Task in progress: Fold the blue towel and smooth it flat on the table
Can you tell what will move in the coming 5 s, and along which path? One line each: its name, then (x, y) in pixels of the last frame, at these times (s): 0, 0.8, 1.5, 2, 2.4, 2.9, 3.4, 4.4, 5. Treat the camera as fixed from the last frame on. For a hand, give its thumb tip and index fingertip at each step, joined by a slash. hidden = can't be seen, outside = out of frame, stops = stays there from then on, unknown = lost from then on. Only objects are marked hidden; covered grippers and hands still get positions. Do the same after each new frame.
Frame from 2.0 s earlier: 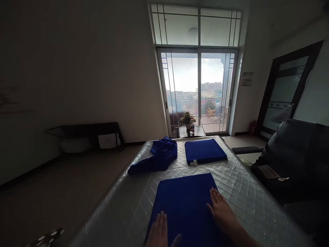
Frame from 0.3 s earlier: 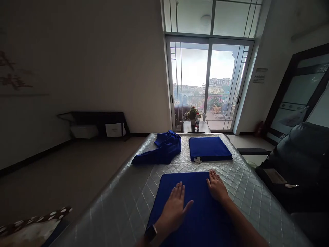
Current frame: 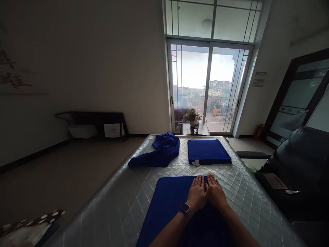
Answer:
left hand: (210, 187)/(205, 177) (169, 187)/(162, 178) (217, 189)/(213, 179) (175, 187)/(171, 178) (171, 187)/(164, 178) (171, 187)/(164, 178) (204, 190)/(200, 178) (172, 189)/(166, 179) (210, 188)/(207, 179)

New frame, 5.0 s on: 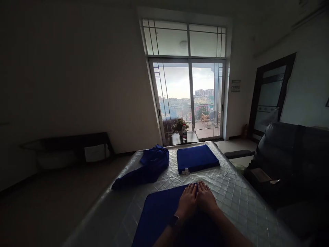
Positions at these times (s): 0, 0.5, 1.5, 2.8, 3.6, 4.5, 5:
left hand: (199, 193)/(196, 185) (165, 197)/(160, 191) (164, 197)/(160, 189) (169, 198)/(166, 189) (161, 198)/(155, 191) (163, 196)/(154, 191) (201, 194)/(197, 185)

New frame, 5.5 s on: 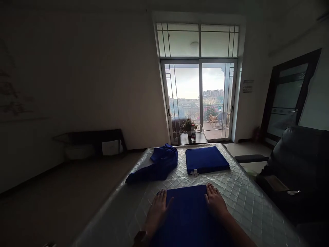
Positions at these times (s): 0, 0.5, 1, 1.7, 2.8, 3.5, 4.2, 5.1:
left hand: (172, 199)/(167, 190) (171, 199)/(165, 191) (170, 200)/(165, 192) (203, 213)/(199, 196) (168, 205)/(162, 196) (175, 205)/(168, 195) (184, 220)/(180, 205) (164, 232)/(159, 213)
right hand: (206, 195)/(207, 186) (205, 195)/(207, 186) (205, 196)/(207, 187) (207, 198)/(208, 189) (205, 198)/(207, 189) (205, 211)/(208, 199) (207, 211)/(209, 199) (210, 240)/(214, 221)

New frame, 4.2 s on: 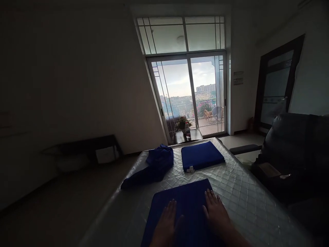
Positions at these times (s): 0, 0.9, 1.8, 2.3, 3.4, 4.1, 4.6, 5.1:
left hand: (181, 218)/(177, 203) (161, 232)/(156, 214) (181, 246)/(178, 220) outside/(155, 232) (207, 224)/(203, 203) (165, 215)/(159, 203) (189, 203)/(183, 192) (186, 194)/(182, 186)
right hand: (203, 206)/(205, 193) (207, 233)/(211, 214) (208, 238)/(211, 217) (209, 239)/(211, 218) (203, 204)/(204, 192) (201, 202)/(200, 190) (200, 191)/(202, 181) (202, 190)/(202, 182)

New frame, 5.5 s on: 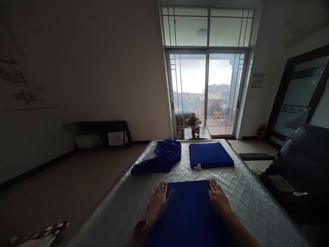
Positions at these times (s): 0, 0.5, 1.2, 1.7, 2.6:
left hand: (173, 191)/(166, 183) (190, 186)/(182, 179) unknown

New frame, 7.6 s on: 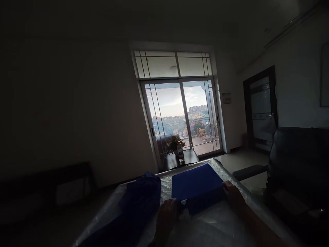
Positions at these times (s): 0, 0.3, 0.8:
left hand: (173, 207)/(179, 203) (176, 208)/(180, 206) (179, 212)/(184, 203)

